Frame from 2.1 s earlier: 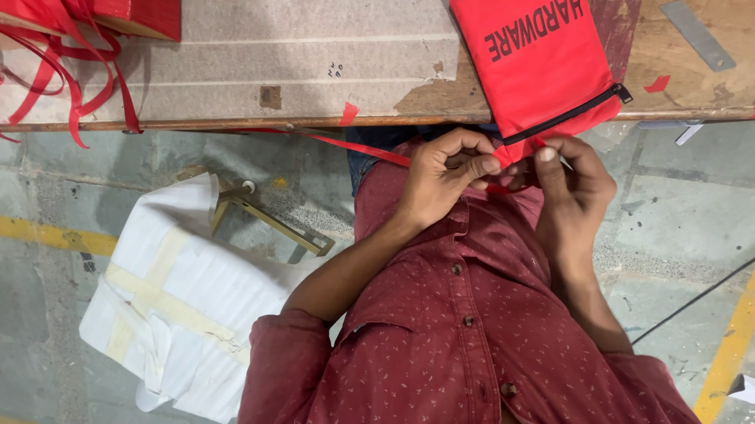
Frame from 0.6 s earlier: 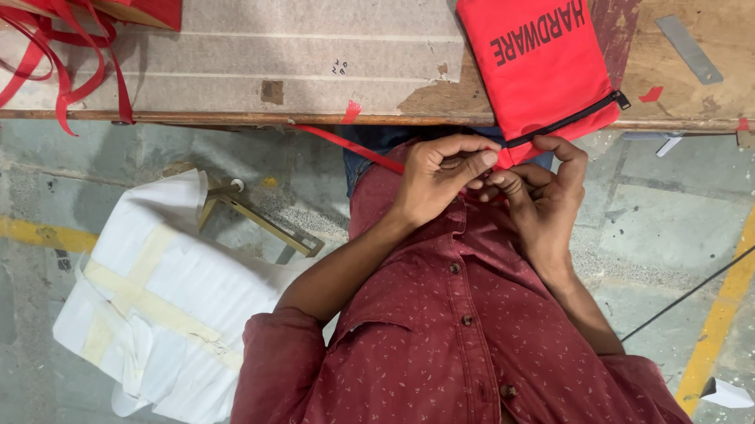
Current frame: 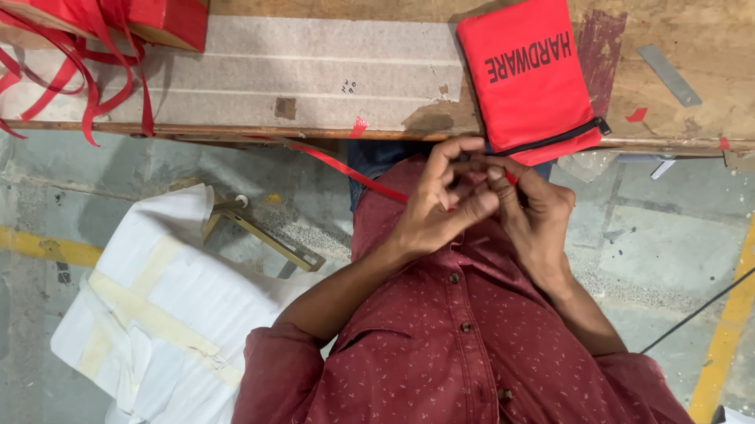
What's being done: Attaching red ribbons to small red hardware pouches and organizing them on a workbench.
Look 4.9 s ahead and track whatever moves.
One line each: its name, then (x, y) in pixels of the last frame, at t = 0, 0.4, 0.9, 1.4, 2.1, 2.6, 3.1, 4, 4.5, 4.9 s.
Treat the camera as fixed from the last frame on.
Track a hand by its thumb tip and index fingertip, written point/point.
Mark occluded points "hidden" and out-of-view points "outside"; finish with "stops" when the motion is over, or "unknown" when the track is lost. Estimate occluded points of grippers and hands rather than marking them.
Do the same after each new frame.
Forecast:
red HARDWARE pouch: (531, 82) (531, 82) (514, 77) (544, 164) (508, 191) (538, 143) (491, 152) (486, 175) (502, 187) (500, 187)
red ribbon: (377, 188) (367, 185) (506, 139) (526, 108) (551, 103) (564, 53) (581, 28) (598, 84) (520, 115) (312, 123)
left hand: (484, 192)/(488, 158) (480, 190)/(486, 172) (474, 145)/(499, 155) (508, 141)/(531, 114) (528, 134)/(540, 99) (504, 60)/(534, 64) (482, 61)/(497, 28) (551, 91)/(590, 79) (568, 145)/(561, 128) (551, 134)/(582, 95)
right hand: (492, 177)/(493, 159) (495, 180)/(495, 150) (546, 127)/(540, 122) (536, 137)/(534, 137) (543, 141)/(544, 137) (673, 25)/(665, 31) outside (589, 147)/(598, 108) (583, 93)/(579, 75) (593, 64)/(574, 60)

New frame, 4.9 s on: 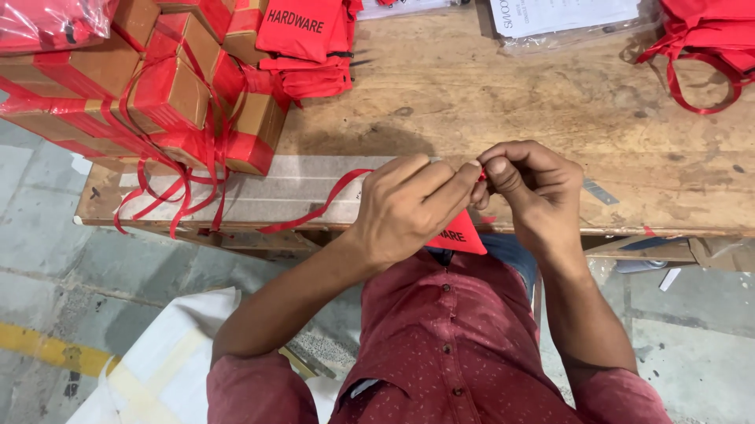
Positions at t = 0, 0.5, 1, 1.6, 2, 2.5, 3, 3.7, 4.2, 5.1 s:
red HARDWARE pouch: (458, 236) (466, 232) (429, 220) (430, 217) (435, 234) (448, 279) (457, 261) (479, 268) (458, 232) (451, 226)
red ribbon: (342, 185) (333, 189) (472, 173) (480, 166) (486, 173) (462, 209) (360, 205) (379, 211) (352, 238) (346, 223)
left hand: (469, 191)/(475, 169) (475, 192)/(486, 170) (458, 172)/(472, 174) (443, 176)/(453, 173) (464, 175)/(484, 170) (495, 225)/(493, 222) (480, 223)/(482, 199) (480, 225)/(499, 211) (474, 194)/(487, 194) (460, 205)/(472, 200)
right hand: (493, 161)/(484, 159) (485, 179)/(471, 171) (485, 188)/(499, 182) (509, 156)/(516, 159) (485, 204)/(483, 196) (500, 195)/(500, 189) (507, 196)/(505, 189) (510, 207)/(506, 213) (483, 213)/(497, 190) (474, 233)/(486, 201)

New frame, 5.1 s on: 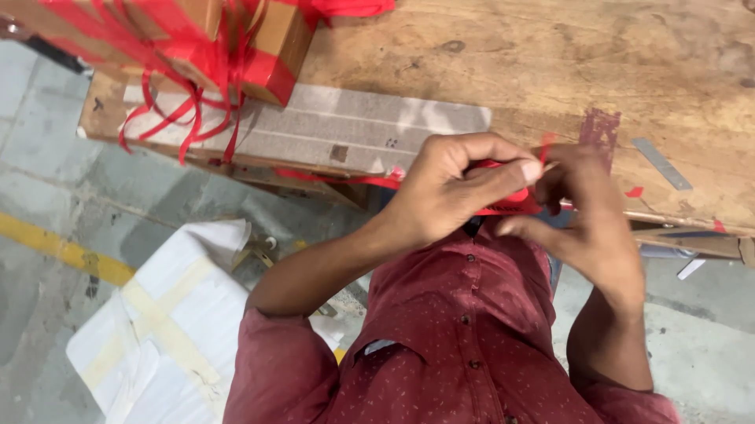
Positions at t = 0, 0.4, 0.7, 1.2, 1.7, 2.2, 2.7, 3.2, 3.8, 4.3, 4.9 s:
red HARDWARE pouch: (507, 198) (509, 86) (510, 27) (527, 58) hidden hidden hidden hidden hidden hidden hidden
red ribbon: (377, 181) (558, 142) (494, 134) (499, 148) (508, 158) (496, 176) (517, 181) (509, 179) (497, 170) stops
metal cutter blade: (662, 164) (662, 164) (663, 154) (664, 140) (583, 185) (554, 209) (523, 234) (526, 217) (510, 199) (522, 198) (530, 200)
left hand: (523, 174)/(536, 167) (514, 195)/(530, 187) (479, 183)/(488, 179) (475, 220)/(472, 211) (493, 225)/(494, 207) (472, 246)/(475, 235) (507, 240)/(505, 206) (513, 249)/(525, 210) (510, 210)/(504, 208) (518, 224)/(501, 210) (515, 215)/(502, 211)

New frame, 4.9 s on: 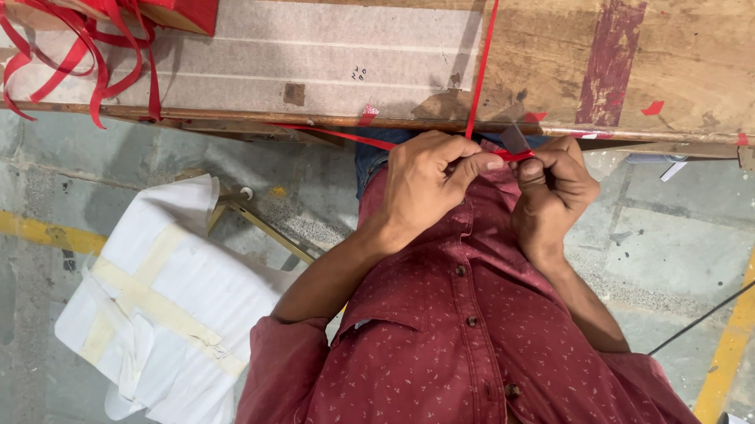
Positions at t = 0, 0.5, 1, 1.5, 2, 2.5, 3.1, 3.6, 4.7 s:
metal cutter blade: (516, 141) (516, 146) (512, 151) (532, 151) (506, 148) (510, 134) (513, 134) (505, 135) hidden
left hand: (497, 159)/(480, 154) (504, 169)/(487, 165) (503, 176)/(486, 171) (492, 169)/(478, 165) (500, 166)/(485, 159) (502, 162)/(479, 156) (506, 160)/(488, 150) (498, 158)/(490, 143) (506, 164)/(503, 148)
right hand: (519, 155)/(520, 161) (528, 157)/(533, 167) (530, 158)/(534, 165) (561, 149)/(560, 165) (526, 151)/(521, 165) (533, 154)/(524, 150) (537, 144)/(530, 144) (528, 152)/(522, 149) (517, 149)/(509, 151)

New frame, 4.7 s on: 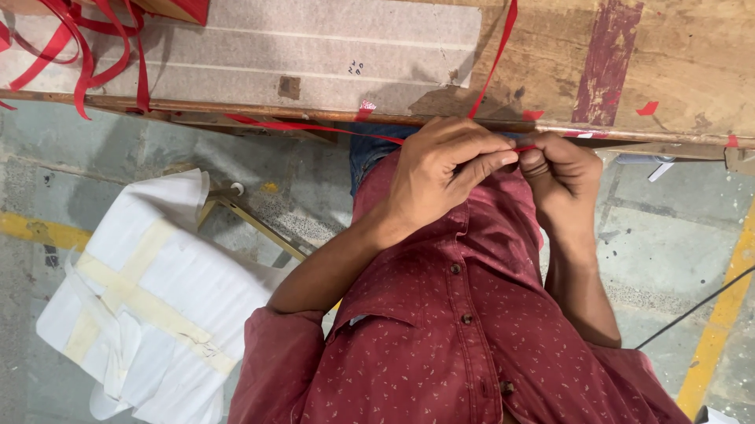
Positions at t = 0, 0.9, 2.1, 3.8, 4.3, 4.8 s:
red ribbon: (485, 90) (485, 85) (536, 94) hidden hidden outside
metal cutter blade: hidden (527, 143) (647, 90) (638, 33) stops
left hand: (511, 161)/(508, 145) (507, 165)/(511, 149) (426, 167)/(440, 120) (408, 206)/(416, 158) (436, 182)/(449, 146) (437, 170)/(454, 136)
right hand: (521, 147)/(512, 149) (540, 151)/(522, 164) (650, 120)/(623, 138) unknown

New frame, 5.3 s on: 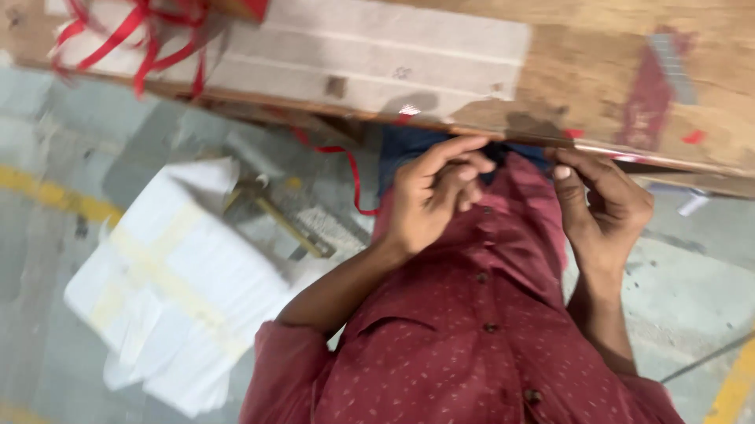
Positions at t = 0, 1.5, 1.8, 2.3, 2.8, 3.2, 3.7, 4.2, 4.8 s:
red HARDWARE pouch: hidden hidden (594, 61) (559, 8) (551, 38) (550, 43) (541, 45) stops
left hand: (470, 164)/(482, 138) outside (499, 9)/outside (409, 54)/(414, 37) (292, 115)/(253, 103) (297, 111)/(246, 94) (305, 114)/(282, 92) (307, 117)/(288, 94) (307, 111)/(292, 90)
right hand: (569, 165)/(572, 154) (560, 177)/(605, 133) (640, 94)/(674, 47) (588, 52)/outside (571, 109)/(570, 53) (565, 112)/(570, 55) (552, 112)/(582, 45) (528, 132)/(576, 49) outside

